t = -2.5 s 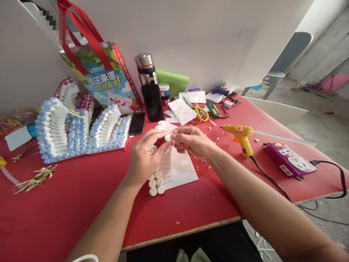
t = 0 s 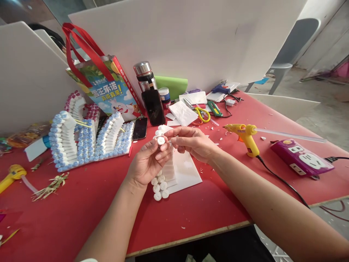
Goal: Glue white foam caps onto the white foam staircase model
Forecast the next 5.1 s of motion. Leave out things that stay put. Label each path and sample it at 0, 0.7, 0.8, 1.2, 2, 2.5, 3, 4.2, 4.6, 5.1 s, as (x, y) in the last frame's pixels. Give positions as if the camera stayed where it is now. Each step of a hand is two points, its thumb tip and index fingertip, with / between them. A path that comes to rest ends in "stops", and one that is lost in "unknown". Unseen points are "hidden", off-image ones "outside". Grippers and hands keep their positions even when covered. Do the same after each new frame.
yellow hot glue gun: (245, 133) (245, 133) (245, 133) (245, 133) (245, 133) (245, 133) hidden (190, 137) stops
white round foam cap: (161, 140) (162, 139) (164, 140) (168, 142) (160, 139) (143, 129) (145, 130) (155, 135) stops
left hand: (161, 140)/(165, 142) (166, 143)/(162, 138) (169, 146)/(165, 139) (170, 147)/(174, 137) (161, 141)/(163, 137) (145, 130)/(144, 123) (144, 134)/(142, 127) (156, 137)/(155, 131) stops
right hand: (171, 142)/(167, 136) (172, 139)/(171, 139) (169, 142)/(171, 143) (169, 144)/(172, 145) (179, 135)/(181, 141) (249, 150)/(266, 153) unknown

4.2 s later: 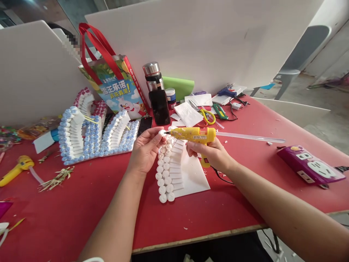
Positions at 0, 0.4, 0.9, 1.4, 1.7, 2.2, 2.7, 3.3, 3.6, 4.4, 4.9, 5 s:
yellow hot glue gun: (198, 136) (197, 136) (199, 135) (199, 136) (200, 136) (199, 136) (201, 135) (199, 136) (200, 136) (232, 137) (246, 138) (245, 138)
white round foam cap: (162, 133) (163, 133) (163, 133) (164, 134) (163, 132) (162, 132) (164, 133) (162, 131) (161, 131) (162, 133) (172, 139) (173, 140)
left hand: (162, 136)/(161, 129) (164, 136)/(162, 130) (163, 135)/(162, 130) (164, 136)/(162, 131) (163, 135)/(161, 129) (162, 135)/(160, 129) (164, 135)/(162, 130) (162, 134)/(160, 130) (162, 135)/(159, 129) (162, 135)/(161, 129) (176, 146)/(171, 128) (176, 146)/(173, 127)

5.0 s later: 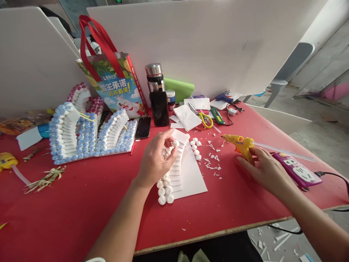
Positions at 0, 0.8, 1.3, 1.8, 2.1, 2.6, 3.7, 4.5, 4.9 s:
white round foam cap: (176, 143) (176, 140) (180, 146) (178, 144) (178, 144) (179, 138) (172, 138) stops
left hand: (178, 150)/(177, 131) (175, 148)/(173, 134) (181, 151)/(179, 146) (182, 145)/(179, 145) (182, 145)/(180, 145) (163, 138)/(162, 137) (171, 142)/(169, 137) stops
right hand: (238, 159)/(246, 156) (253, 190)/(259, 178) (207, 173)/(205, 162) (185, 151)/(182, 148) (184, 148)/(183, 147) (183, 142)/(182, 139) (176, 139)/(174, 140) (176, 139)/(175, 141) (180, 136)/(176, 137)

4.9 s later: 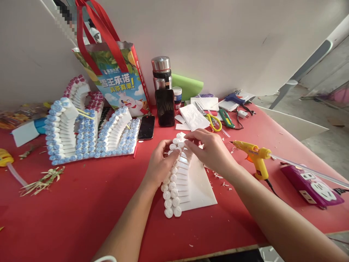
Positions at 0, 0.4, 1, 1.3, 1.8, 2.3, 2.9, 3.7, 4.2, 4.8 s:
left hand: (180, 148)/(178, 143) (182, 147)/(177, 141) (185, 139)/(179, 139) (186, 140)/(177, 137) (182, 135)/(175, 135) (215, 166)/(219, 164) (213, 167)/(214, 163) (206, 151)/(209, 149) (211, 156)/(212, 153) (228, 155)/(230, 156)
right hand: (189, 143)/(185, 143) (196, 141)/(191, 143) (226, 160)/(221, 163) (235, 169)/(229, 170) (259, 178)/(254, 179) (264, 170)/(265, 165) (254, 163)/(257, 162) (250, 163)/(263, 170) stops

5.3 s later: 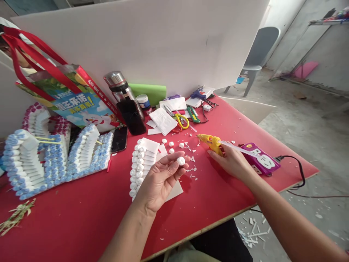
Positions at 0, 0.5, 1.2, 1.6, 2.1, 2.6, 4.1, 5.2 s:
yellow hot glue gun: (213, 142) (212, 142) (184, 131) (176, 147) (173, 152) stops
white round foam cap: (181, 161) (159, 166) (129, 151) (134, 154) (138, 154) stops
left hand: (180, 163)/(182, 155) (162, 170)/(163, 165) (129, 155)/(127, 149) (134, 157)/(135, 148) (137, 157)/(137, 149) stops
right hand: (210, 150)/(217, 153) (205, 148)/(215, 155) (176, 136)/(172, 141) (169, 155)/(168, 163) (165, 161)/(171, 174) (165, 162)/(173, 173) (165, 162)/(176, 173) (166, 161)/(164, 167)

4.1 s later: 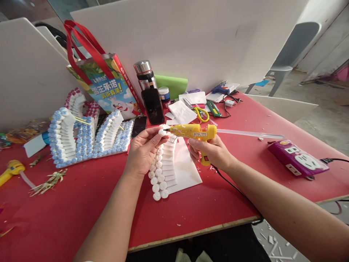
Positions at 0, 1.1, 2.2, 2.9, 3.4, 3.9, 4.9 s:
yellow hot glue gun: (199, 132) (199, 132) (199, 132) (200, 134) (213, 118) (221, 113) (221, 113)
white round foam cap: (162, 132) (161, 131) (162, 131) (162, 132) (164, 124) (169, 126) (168, 126)
left hand: (162, 135)/(161, 129) (162, 134)/(160, 128) (163, 134)/(161, 129) (163, 134)/(160, 129) (164, 129)/(162, 123) (168, 127)/(170, 127) (165, 127)/(168, 128)
right hand: (190, 141)/(199, 155) (191, 139)/(187, 147) (190, 139)/(200, 154) (189, 141)/(196, 156) (205, 121)/(204, 136) (211, 116)/(209, 131) (211, 115)/(209, 130)

